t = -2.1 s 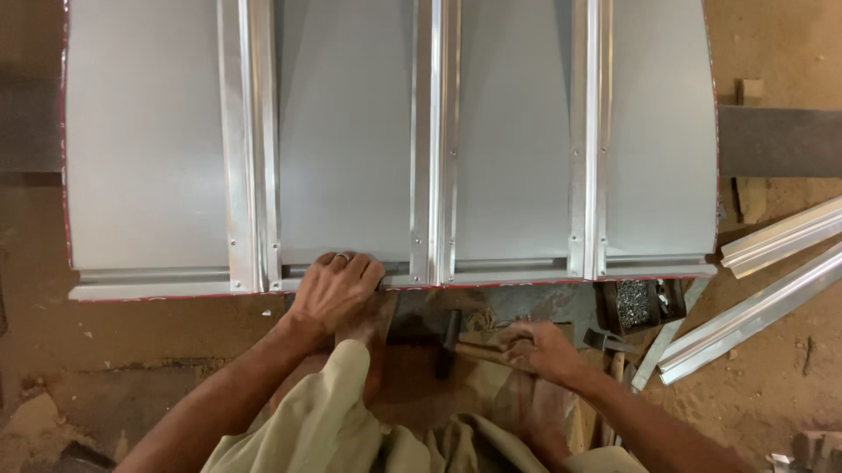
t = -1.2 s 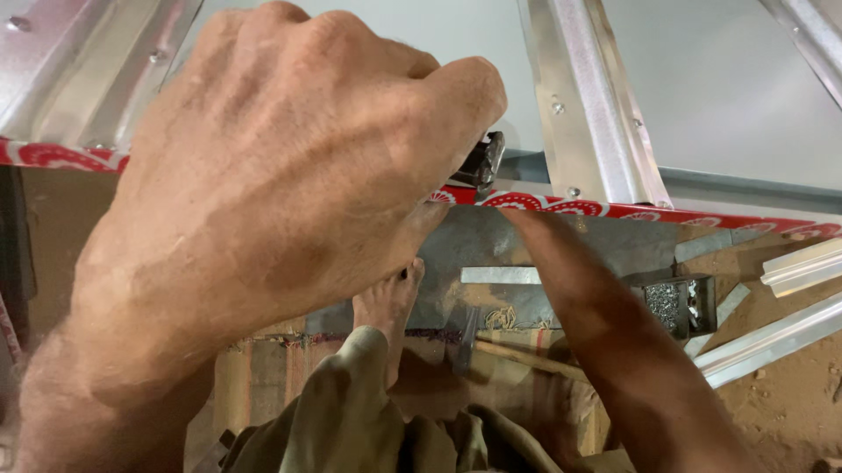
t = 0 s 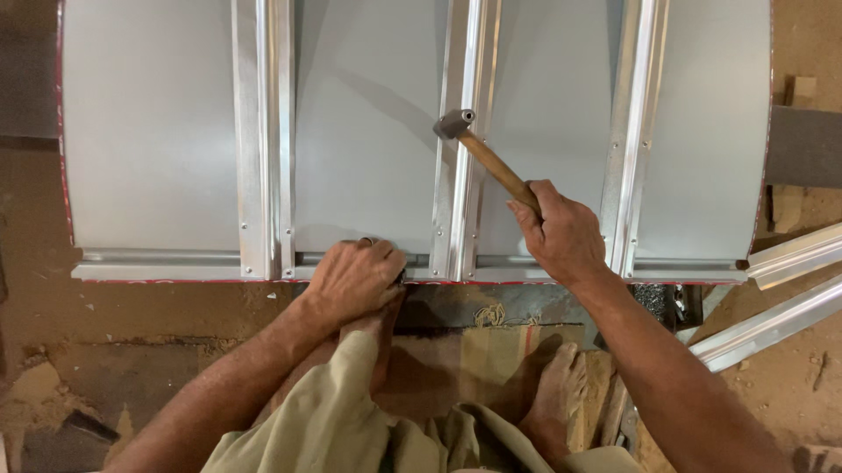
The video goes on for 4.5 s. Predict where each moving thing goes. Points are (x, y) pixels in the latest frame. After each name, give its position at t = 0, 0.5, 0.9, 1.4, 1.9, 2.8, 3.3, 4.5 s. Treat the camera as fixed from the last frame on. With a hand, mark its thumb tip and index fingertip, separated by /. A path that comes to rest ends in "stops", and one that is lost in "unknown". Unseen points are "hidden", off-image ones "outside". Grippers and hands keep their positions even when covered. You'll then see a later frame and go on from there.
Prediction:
curved ribbed sheet-metal panel: (414, 131) (394, 97) (394, 97) (394, 97) (405, 91) (414, 34) (475, 80) (495, 75)
wooden-handled hammer: (489, 160) (607, 33) (496, 150) (468, 179) (482, 347) (432, 356) (432, 356) (382, 123)
dark steel punch with mushroomed head: (399, 277) (436, 107) (431, 123) (422, 55) (231, 246) (368, 186) (362, 257) (342, 66)
left hand: (400, 284)/(393, 262) (442, 114)/(434, 102) (442, 122)/(430, 111) (428, 55)/(427, 63) (247, 271)/(234, 216) (290, 137)/(315, 112) (319, 228)/(334, 215) (353, 70)/(356, 57)
right hand: (512, 205)/(527, 201) (600, 151)/(599, 155) (527, 203)/(533, 220) (493, 223)/(498, 240) (532, 357)/(531, 356) (407, 150)/(417, 148) (445, 229)/(471, 218) (465, 179)/(484, 179)

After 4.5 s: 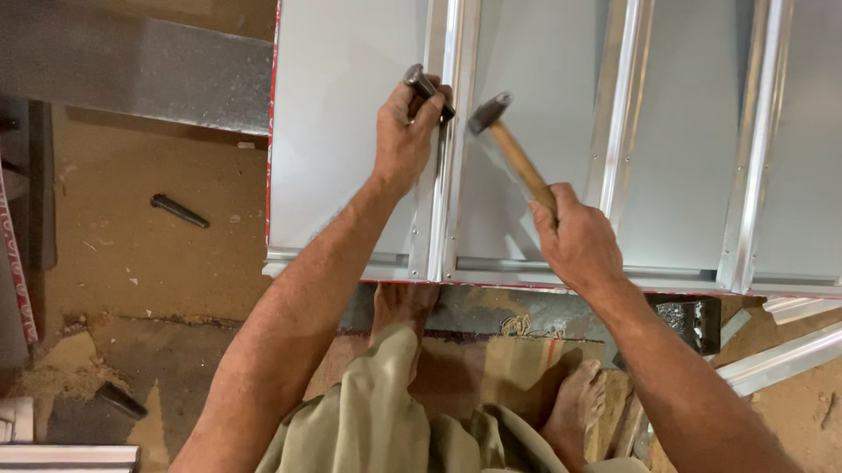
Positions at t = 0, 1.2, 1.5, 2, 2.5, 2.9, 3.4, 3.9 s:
curved ribbed sheet-metal panel: (592, 125) (592, 125) (590, 116) (583, 135) (564, 86) (556, 103) (562, 144) (567, 137)
wooden-handled hammer: (518, 158) (525, 236) (506, 375) (495, 353) (446, 360) (446, 360) (492, 364) (475, 248)
dark steel punch with mushroomed head: (429, 92) (413, 93) (425, 250) (434, 282) (513, 186) (511, 188) (408, 288) (408, 281)
left hand: (440, 97)/(442, 85) (420, 84)/(425, 86) (438, 259)/(420, 239) (398, 270)/(402, 261) (405, 145)/(440, 140) (397, 142)/(428, 145) (391, 278)/(390, 275) (389, 271)/(388, 267)
right hand: (531, 203)/(545, 204) (546, 287)/(555, 294) (547, 384)/(546, 382) (488, 339)/(504, 344) (442, 161)/(436, 156) (435, 151)/(431, 131) (528, 385)/(527, 367) (524, 280)/(530, 277)

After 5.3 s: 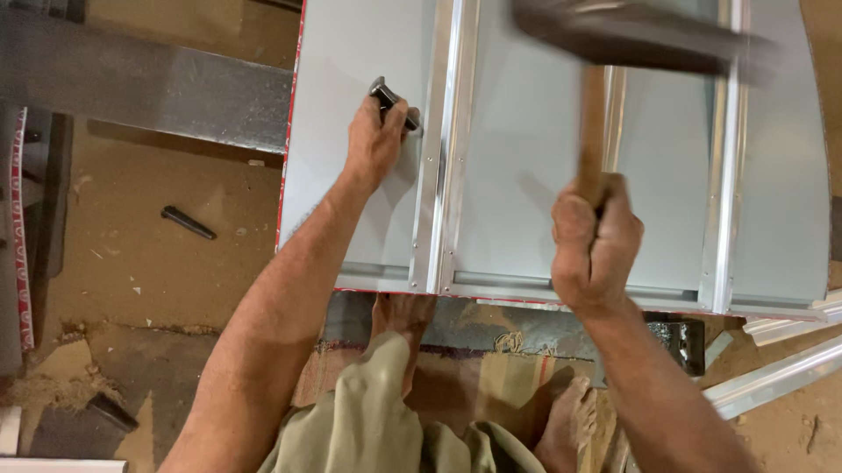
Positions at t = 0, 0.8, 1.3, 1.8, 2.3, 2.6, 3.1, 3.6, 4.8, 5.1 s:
curved ribbed sheet-metal panel: (559, 138) (573, 156) (489, 164) (534, 181) outside outside (778, 212) (510, 188) (490, 194) (474, 178)
wooden-handled hammer: (595, 105) (560, 432) (585, 405) (585, 405) (585, 405) (585, 405) (585, 405) (585, 405) (563, 416) (639, 439)
dark steel punch with mushroomed head: (395, 105) hidden hidden hidden (667, 300) (682, 281) (647, 332) hidden hidden hidden
left hand: (405, 105)/(404, 110) (337, 294)/(341, 266) (286, 302)/(250, 283) (511, 331)/(544, 317) (677, 337)/(691, 288) (686, 323)/(709, 268) (641, 335)/(678, 303) (499, 353)/(531, 341) (500, 361)/(526, 352) (496, 357)/(524, 345)
right hand: (561, 206)/(554, 218) (576, 418)/(577, 410) (641, 358)/(642, 359) (681, 368)/(680, 364) (659, 275)/(650, 269) (626, 265)/(622, 262) (587, 257)/(582, 253) (588, 351)/(575, 347) (556, 434)/(549, 411) (631, 445)/(626, 427)

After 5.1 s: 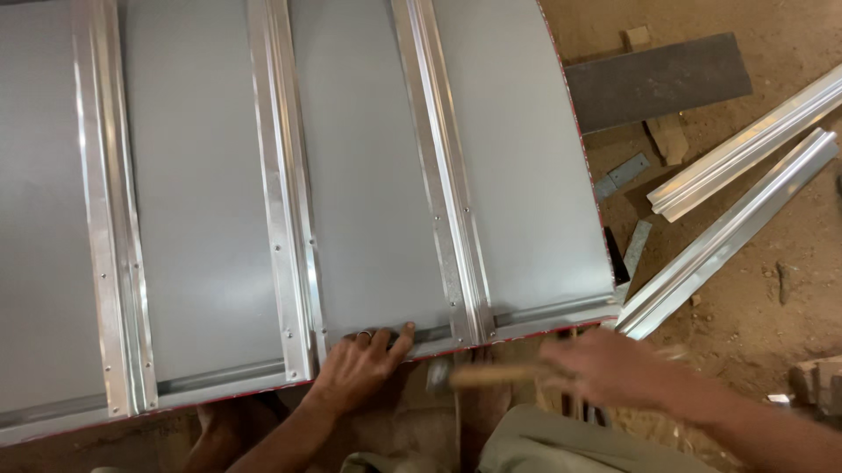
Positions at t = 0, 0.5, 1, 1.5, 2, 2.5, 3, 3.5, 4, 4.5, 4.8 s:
curved ribbed sheet-metal panel: (283, 184) (284, 164) (284, 164) (284, 164) (284, 164) (284, 164) (284, 164) (271, 177) (281, 75) (270, 167) (282, 180)
wooden-handled hammer: (489, 374) (494, 116) (546, 35) (573, 11) (593, 9) (650, 112) (435, 328) (460, 411) (460, 411) (460, 411) (465, 377)
dark steel punch with mushroomed head: hidden (381, 159) (449, 113) (443, 102) (453, 112) (454, 110) (429, 183) (407, 193) (346, 220) hidden hidden
left hand: (384, 344)/(404, 321) (393, 148)/(395, 158) (459, 126)/(454, 114) (456, 110)/(451, 104) (461, 123)/(458, 110) (465, 121)/(464, 107) (451, 198)/(437, 185) (381, 354)/(401, 328) (317, 284)/(365, 223) (359, 354)/(413, 314) (385, 357)/(406, 334)
right hand: (545, 376)/(543, 358) (529, 177)/(544, 183) (601, 161)/(609, 175) (608, 153)/(602, 169) (616, 151)/(606, 163) (730, 103)/(686, 118) (513, 407)/(535, 405) (519, 351)/(508, 336) (470, 167)/(466, 145) (492, 245)/(486, 222) (513, 394)/(505, 375)

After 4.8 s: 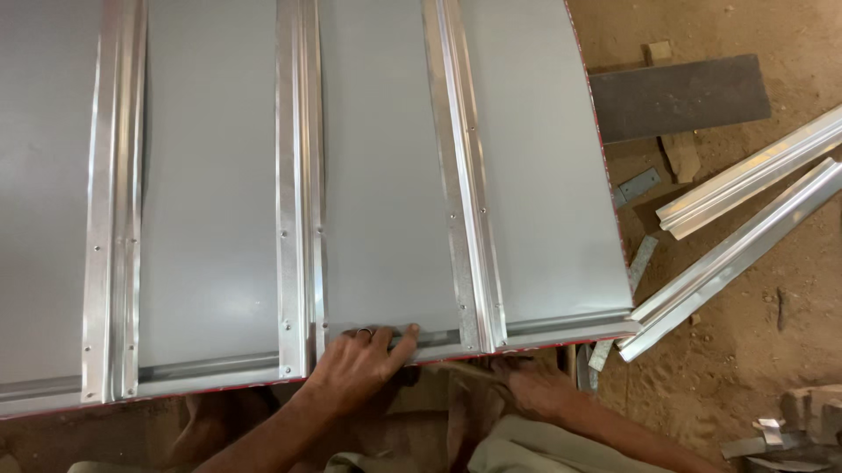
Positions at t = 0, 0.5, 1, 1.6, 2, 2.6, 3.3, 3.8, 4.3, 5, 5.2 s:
curved ribbed sheet-metal panel: (296, 164) (283, 162) (291, 159) (291, 159) (291, 159) (295, 168) (246, 189) (334, 78) (321, 107) (305, 201) (302, 185)
wooden-handled hammer: (463, 371) (473, 190) (471, 115) (478, 98) (534, 82) (387, 411) (417, 395) stops
dark steel punch with mushroomed head: hidden hidden (392, 178) (435, 124) (386, 96) (351, 181) (264, 387) outside outside (118, 330) (150, 341)
left hand: (383, 346)/(406, 325) (386, 351)/(401, 325) (405, 176)/(406, 178) (442, 128)/(433, 121) (389, 92)/(395, 97) (250, 373)/(288, 317) (219, 380)/(251, 344) (117, 234)/(51, 129) (69, 202)/(147, 125) (305, 365)/(324, 336) (313, 361)/(328, 333)
right hand: (505, 394)/(498, 374) (520, 246)/(528, 243) (507, 184)/(514, 193) (535, 188)/(540, 201) (518, 193)/(524, 203) (436, 398)/(446, 402) (434, 336)/(435, 333) (424, 232)/(431, 236) (438, 163)/(445, 159) (501, 329)/(506, 315) (544, 322)/(545, 308)

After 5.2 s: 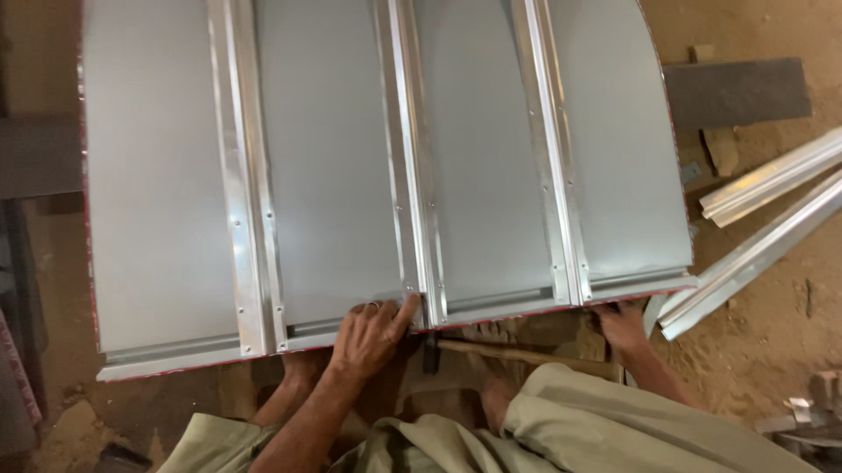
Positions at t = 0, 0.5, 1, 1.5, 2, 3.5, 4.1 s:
curved ribbed sheet-metal panel: (392, 158) (397, 124) (404, 161) (408, 180) (404, 167) (396, 169) (396, 169)
wooden-handled hammer: (487, 349) (487, 349) (487, 349) (479, 355) (488, 282) outside (467, 128)
dark steel punch with mushroomed head: (362, 251) (421, 283) hidden hidden hidden (428, 119) (390, 106)
left hand: (392, 319)/(410, 293) (375, 267)/(412, 247) unknown
right hand: (589, 301)/(588, 289) (531, 228)/(525, 212) (443, 109)/(441, 97) (513, 377)/(517, 368) (529, 307)/(537, 300) (585, 137)/(575, 150) (506, 187)/(517, 199)

